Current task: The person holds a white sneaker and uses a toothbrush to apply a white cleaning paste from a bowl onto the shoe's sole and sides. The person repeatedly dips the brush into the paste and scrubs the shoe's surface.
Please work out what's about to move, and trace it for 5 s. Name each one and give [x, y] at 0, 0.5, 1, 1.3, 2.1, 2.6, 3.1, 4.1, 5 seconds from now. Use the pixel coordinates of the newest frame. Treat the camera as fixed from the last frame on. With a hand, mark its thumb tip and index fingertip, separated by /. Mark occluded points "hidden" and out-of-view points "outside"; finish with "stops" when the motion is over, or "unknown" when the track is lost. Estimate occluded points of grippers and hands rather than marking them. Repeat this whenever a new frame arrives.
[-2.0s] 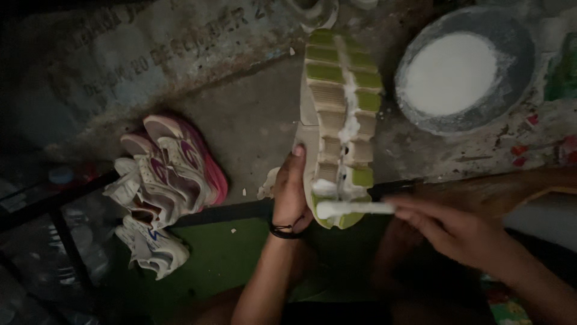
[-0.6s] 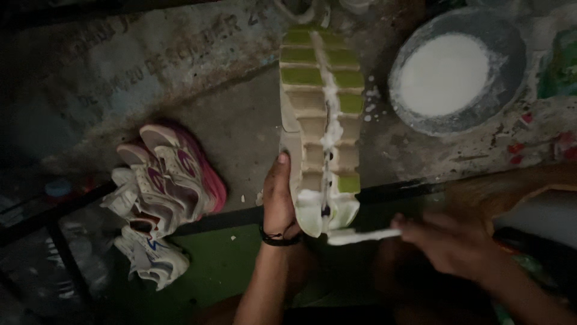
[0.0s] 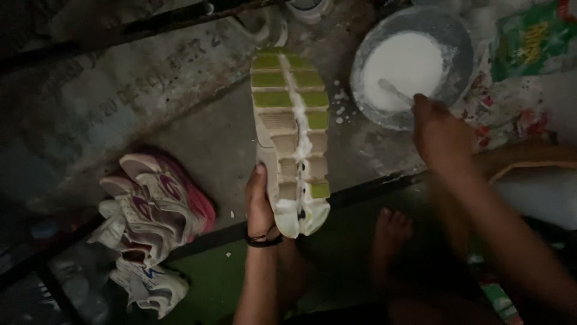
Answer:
white sneaker with green tread: [291, 142] [315, 144] [327, 147] [330, 148] [319, 147] [317, 147] [287, 143] [335, 154] [329, 156]
white toothbrush: [403, 97] [399, 158] [348, 196] [352, 194] [371, 198] [369, 192] [403, 116] [356, 194] [374, 198]
left hand: [260, 173]/[277, 151] [278, 172]/[293, 151] [288, 175]/[301, 157] [289, 176]/[302, 156] [280, 175]/[295, 156] [277, 174]/[293, 153] [259, 170]/[281, 151] [293, 176]/[309, 162] [287, 179]/[301, 163]
right hand: [430, 129]/[422, 104] [435, 176]/[427, 170] [382, 214]/[381, 198] [384, 212]/[380, 199] [409, 212]/[402, 196] [399, 205]/[398, 194] [429, 145]/[425, 124] [399, 207]/[386, 192] [416, 208]/[408, 195]

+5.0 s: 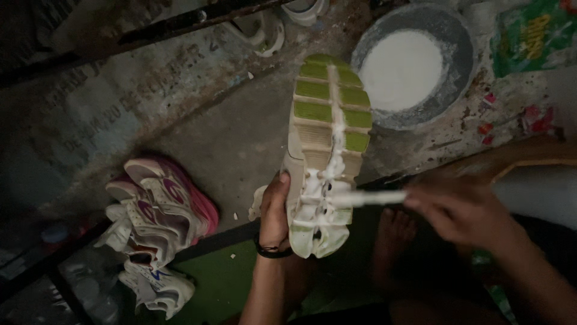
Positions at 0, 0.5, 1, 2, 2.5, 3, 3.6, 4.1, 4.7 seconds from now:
white sneaker with green tread: [327, 156] [331, 156] [327, 159] [328, 159] [308, 150] [326, 157] stops
white toothbrush: [374, 198] [369, 184] [363, 183] [376, 186] [407, 103] [409, 139] [383, 171] [388, 171] [380, 175]
left hand: [285, 181]/[300, 163] [287, 183]/[301, 161] [285, 181]/[309, 163] [287, 181]/[303, 163] [280, 159]/[282, 147] [284, 178]/[304, 153] [285, 183]/[304, 166] [282, 181]/[304, 160] [282, 185]/[298, 165]
right hand: [418, 207]/[408, 194] [406, 199]/[400, 184] [403, 201]/[400, 185] [420, 196]/[416, 185] [420, 137]/[420, 122] [441, 161]/[430, 160] [420, 194]/[420, 177] [424, 196]/[425, 181] [427, 186]/[422, 174]

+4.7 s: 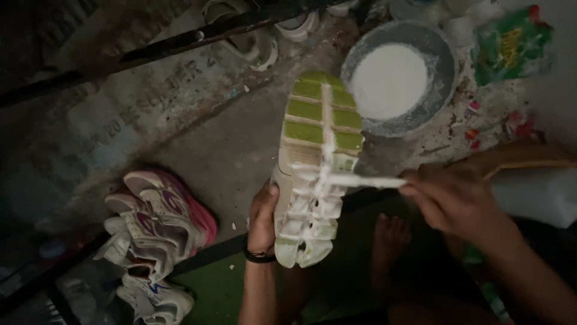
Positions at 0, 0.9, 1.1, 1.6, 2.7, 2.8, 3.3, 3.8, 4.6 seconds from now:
white sneaker with green tread: [316, 169] [302, 165] [304, 164] [326, 173] [319, 176] [311, 171] [313, 169] [291, 160] [314, 163]
white toothbrush: [370, 181] [387, 108] [374, 119] [349, 167] [361, 162] [372, 163] [371, 161] [405, 120] [400, 120]
left hand: [276, 193]/[292, 174] [266, 181]/[277, 166] [268, 176]/[280, 163] [284, 189]/[305, 169] [279, 193]/[298, 170] [270, 192]/[288, 170] [275, 190]/[291, 169] [263, 184]/[282, 173] [277, 179]/[294, 167]
right hand: [415, 191]/[409, 180] [407, 138]/[400, 124] [397, 140]/[388, 130] [398, 180]/[376, 165] [416, 177]/[387, 164] [425, 185]/[399, 171] [417, 182]/[395, 165] [434, 149]/[426, 136] [428, 138]/[414, 132]

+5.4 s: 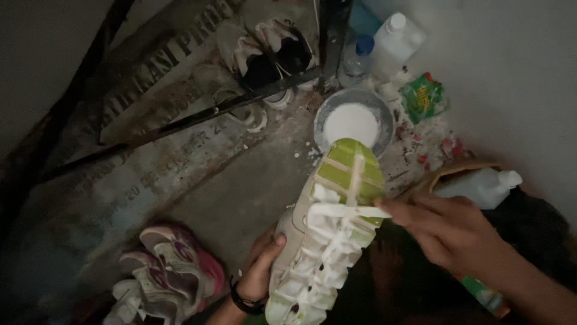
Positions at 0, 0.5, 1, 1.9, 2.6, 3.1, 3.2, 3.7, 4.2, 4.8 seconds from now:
white sneaker with green tread: [327, 235] [333, 226] [318, 220] [287, 208] [275, 217] [299, 221] [305, 224] [301, 224] [298, 227] [296, 229]
white toothbrush: [357, 211] [378, 194] [391, 209] [389, 148] [348, 155] [335, 189] [327, 183] [335, 188] [361, 194] [366, 200]
left hand: [283, 237]/[305, 218] [288, 232]/[308, 218] [273, 230]/[291, 214] [251, 224]/[266, 211] [241, 229]/[256, 227] [266, 226]/[282, 218] [270, 227]/[286, 218] [264, 226]/[282, 216] [263, 230]/[280, 222] [260, 232]/[279, 219]
right hand: [409, 217]/[389, 199] [439, 218]/[416, 198] [443, 212]/[418, 200] [417, 177]/[409, 163] [366, 164]/[359, 166] [378, 206]/[363, 191] [366, 203]/[352, 184] [381, 208]/[362, 190] [398, 211]/[384, 196] [403, 211]/[390, 197]

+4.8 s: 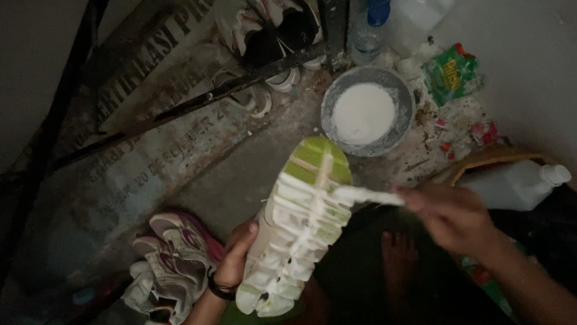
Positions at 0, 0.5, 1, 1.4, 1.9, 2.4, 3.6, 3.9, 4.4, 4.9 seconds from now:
white sneaker with green tread: [296, 226] [304, 229] [300, 226] [276, 215] [283, 221] [295, 233] [290, 239] [286, 241] [284, 238] [290, 242]
white toothbrush: [373, 197] [343, 188] [366, 162] [368, 135] [377, 144] [345, 174] [366, 182] [370, 201] [360, 211] [352, 185]
left hand: [256, 228]/[279, 214] [265, 232]/[282, 218] [260, 230]/[274, 228] [239, 226]/[250, 206] [245, 227]/[260, 214] [257, 236]/[274, 222] [248, 240]/[268, 224] [246, 243]/[266, 229] [244, 241]/[262, 225] [250, 244]/[267, 228]
right hand: [416, 210]/[400, 195] [392, 206]/[374, 187] [409, 183]/[393, 168] [391, 164]/[378, 138] [406, 163]/[391, 156] [381, 193]/[377, 178] [407, 196]/[396, 188] [404, 209]/[394, 196] [400, 213]/[388, 202] [390, 200]/[384, 187]

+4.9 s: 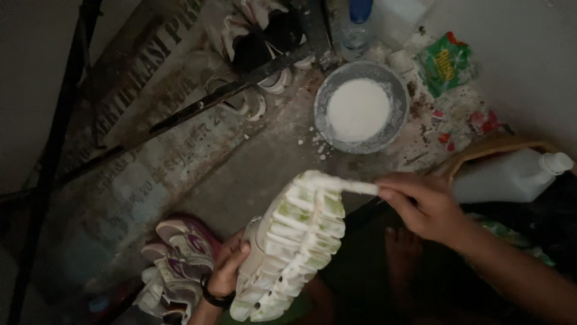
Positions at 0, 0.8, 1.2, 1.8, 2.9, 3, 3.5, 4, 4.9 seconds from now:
white sneaker with green tread: [288, 245] [279, 240] [281, 229] [263, 191] [260, 179] [258, 180] [268, 189] [267, 192] [270, 197]
white toothbrush: [346, 186] [346, 176] [334, 176] [371, 117] [334, 235] [335, 216] [336, 198] [368, 133] [354, 178]
left hand: [248, 249]/[266, 231] [239, 246]/[260, 225] [240, 240]/[256, 226] [243, 232]/[248, 216] [261, 233]/[249, 200] [261, 235]/[249, 204] [261, 250]/[249, 209] [260, 254]/[253, 214] [260, 247]/[254, 213]
right hand: [385, 199]/[378, 186] [379, 192]/[370, 181] [374, 195]/[365, 185] [395, 149]/[391, 127] [376, 238]/[357, 227] [377, 229]/[360, 217] [378, 208]/[364, 202] [395, 152]/[391, 150] [392, 195]/[379, 183]

